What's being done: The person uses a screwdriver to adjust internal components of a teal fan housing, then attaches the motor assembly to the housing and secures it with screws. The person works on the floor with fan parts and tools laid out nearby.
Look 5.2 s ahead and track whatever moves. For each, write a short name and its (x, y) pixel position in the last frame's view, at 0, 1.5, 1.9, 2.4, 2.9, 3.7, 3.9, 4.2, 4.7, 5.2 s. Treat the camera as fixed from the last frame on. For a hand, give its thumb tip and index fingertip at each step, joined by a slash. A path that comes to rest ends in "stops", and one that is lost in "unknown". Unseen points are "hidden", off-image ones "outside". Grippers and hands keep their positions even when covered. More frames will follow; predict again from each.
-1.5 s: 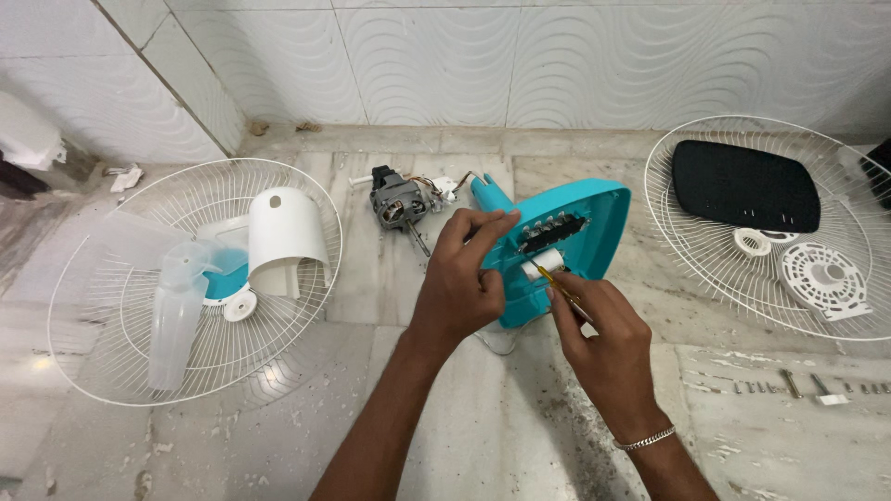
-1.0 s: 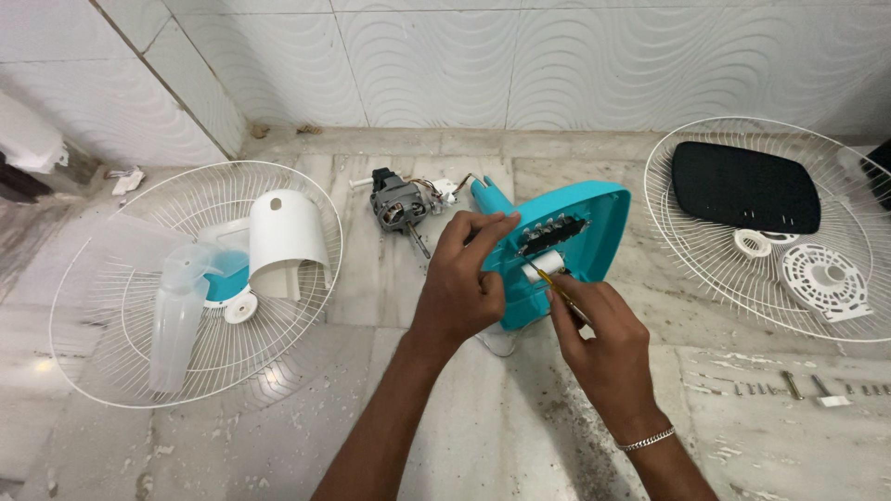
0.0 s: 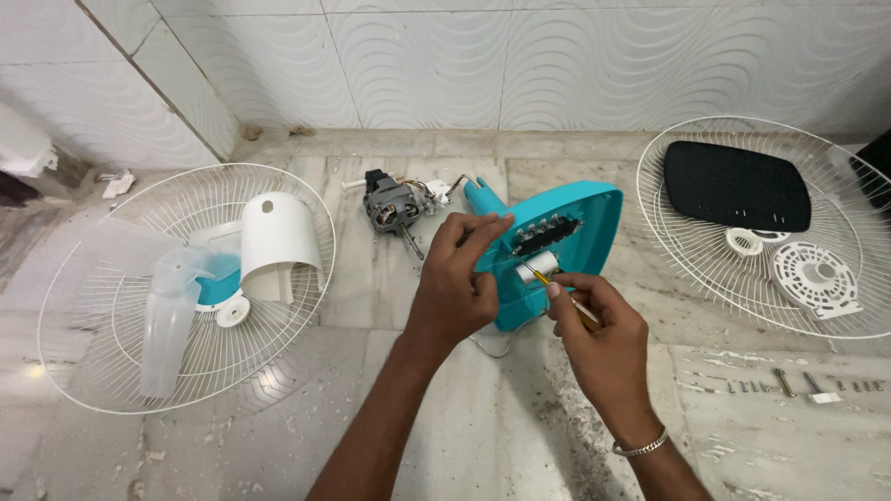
yellow screwdriver: (560, 292) (550, 288) (553, 296) (551, 295) (534, 292) (555, 298) (554, 298) (553, 301) (538, 288) (572, 294)
right hand: (552, 291)/(552, 281) (543, 305)/(543, 280) (542, 304)/(544, 285) (541, 305)/(543, 283) (545, 294)/(538, 308) (542, 300)/(547, 284) (541, 300)/(547, 283) (539, 301)/(547, 288) (553, 288)/(547, 301) (555, 289)/(569, 280)

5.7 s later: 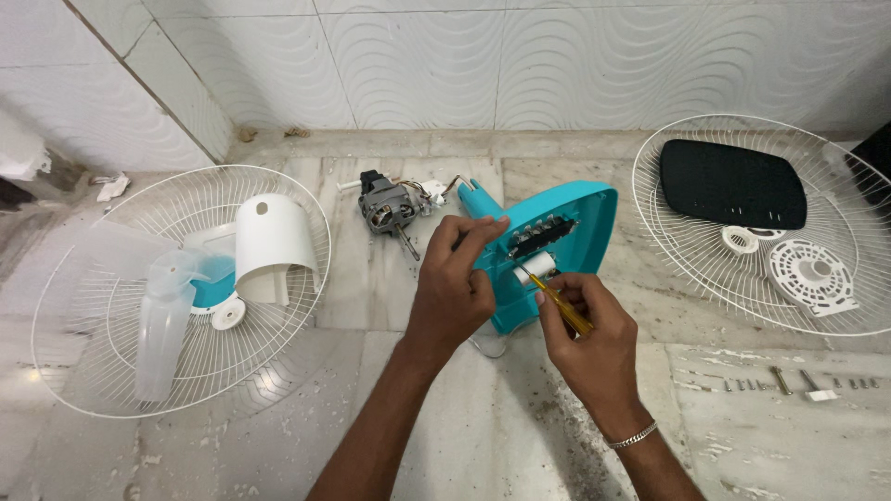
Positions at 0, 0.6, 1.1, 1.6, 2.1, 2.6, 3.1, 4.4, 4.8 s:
yellow screwdriver: (557, 301) (554, 300) (536, 295) (559, 279) (552, 298) (543, 303) (543, 304) (524, 286) (575, 270)
left hand: (467, 270)/(504, 222) (470, 271)/(506, 221) (473, 262)/(504, 219) (478, 263)/(504, 218) (468, 266)/(504, 216) (466, 269)/(504, 217) (479, 277)/(504, 223) (483, 286)/(502, 221) (487, 267)/(500, 221)
right hand: (539, 296)/(550, 286) (538, 295)/(550, 285) (548, 290)/(538, 304) (563, 285)/(563, 289) (533, 296)/(543, 279) (529, 300)/(541, 286) (527, 301)/(537, 287) (527, 293)/(526, 296) (590, 275)/(585, 276)

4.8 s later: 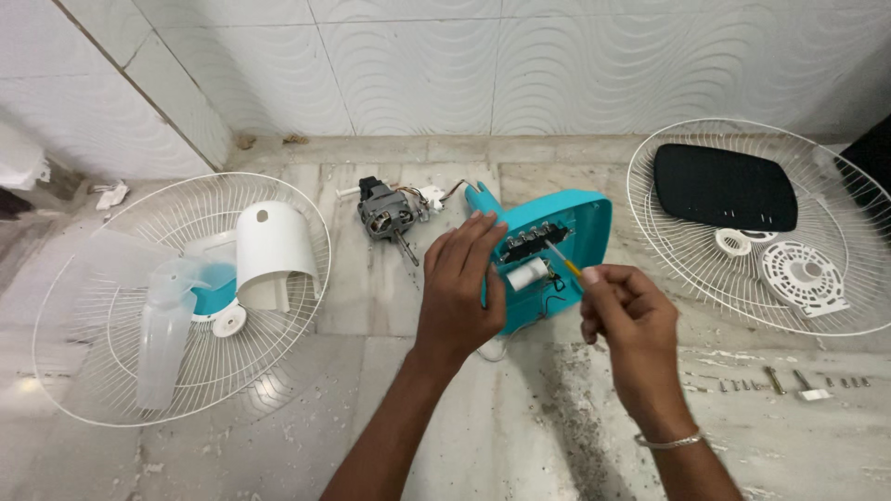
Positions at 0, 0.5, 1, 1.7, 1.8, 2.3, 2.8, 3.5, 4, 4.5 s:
teal fan base housing: (540, 253) (537, 260) (532, 260) (532, 260) (532, 260) (532, 260) (532, 260) (534, 253) (548, 265) (565, 270)
yellow screwdriver: (575, 273) (691, 313) (680, 372) (652, 372) (649, 372) (667, 408) (662, 428) stops
left hand: (488, 271)/(500, 226) (489, 273)/(489, 221) (469, 283)/(473, 243) (432, 269)/(428, 272) (431, 267)/(430, 274) (406, 258)/(416, 265) (414, 269)/(385, 250) (370, 260)/(377, 251) (361, 258)/(373, 252) (476, 340)/(487, 288)
right hand: (589, 278)/(584, 279) (687, 329)/(699, 321) (665, 374)/(682, 368) (648, 376)/(656, 369) (648, 377)/(657, 372) (644, 376)/(660, 367) (574, 362)/(577, 338) (456, 255)/(518, 196) (523, 272)/(548, 214) (575, 255)/(591, 225)

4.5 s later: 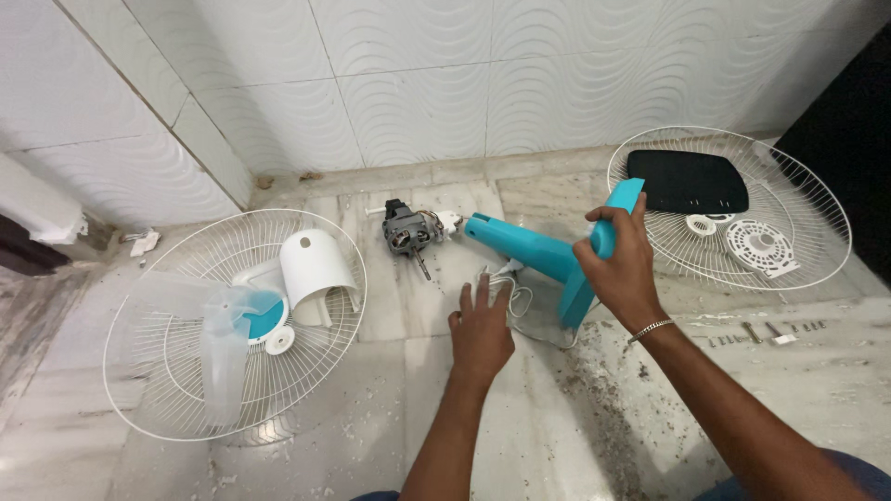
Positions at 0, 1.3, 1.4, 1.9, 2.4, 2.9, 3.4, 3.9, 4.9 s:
teal fan base housing: (575, 257) (556, 245) (556, 252) (577, 265) (574, 264) (568, 257) (571, 254) (575, 236) (580, 241)
left hand: (503, 331)/(507, 285) (464, 280)/(452, 267) (455, 276)/(445, 265) (415, 276)/(402, 269) (403, 267)/(393, 262) (419, 267)/(407, 264) (417, 267)/(407, 265) (418, 271)/(405, 267) (419, 249)/(387, 237)
right hand: (584, 242)/(592, 217) (553, 251)/(558, 222) (553, 265)/(559, 238) (601, 294)/(596, 246) (599, 294)/(619, 258) (604, 326)/(624, 280) (599, 326)/(653, 269) (607, 286)/(624, 266) (571, 323)/(564, 288)

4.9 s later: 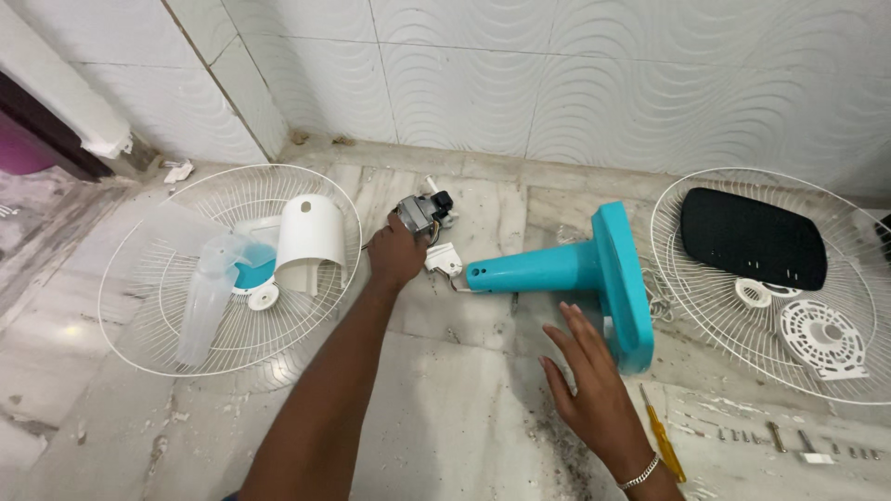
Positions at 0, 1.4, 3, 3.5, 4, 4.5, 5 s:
grey fan motor assembly: (419, 216) (378, 270) (385, 271) stops
left hand: (425, 240)/(395, 220) (452, 308)/(423, 273) unknown
right hand: (544, 365)/(545, 326) (548, 385)/(551, 347) (548, 392)/(551, 352) (549, 392)/(553, 353) (548, 386)/(553, 349) (546, 387)/(553, 352) (513, 322)/(510, 274)

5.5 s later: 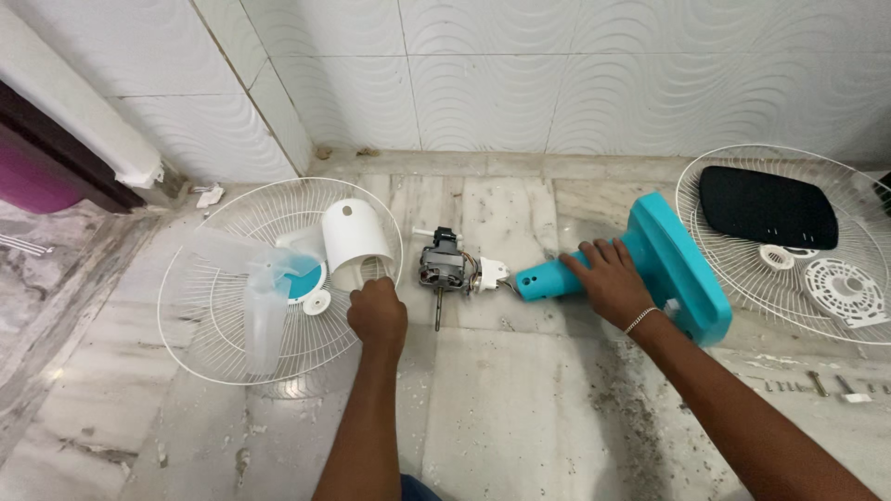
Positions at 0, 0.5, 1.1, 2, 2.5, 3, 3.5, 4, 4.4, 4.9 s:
teal fan base housing: (650, 266) (661, 278) (659, 282) (662, 286) (662, 287) (664, 289) (684, 278) (677, 271) stops
left hand: (388, 298)/(386, 295) (446, 272)/(433, 247) (443, 258)/(430, 233) (432, 291)/(422, 297) (447, 256)/(450, 291) (433, 265)/(436, 304) (412, 253)/(428, 301) (435, 257)/(451, 308) (430, 250)/(440, 303) (436, 248)/(445, 302)
right hand: (598, 281)/(564, 255) (608, 297)/(571, 268) (606, 300)/(569, 270) (581, 319)/(569, 273) (583, 321)/(570, 272) (587, 318)/(570, 274) (592, 295)/(592, 250) (583, 281)/(589, 239) (579, 287)/(582, 244) (580, 293)/(580, 249)

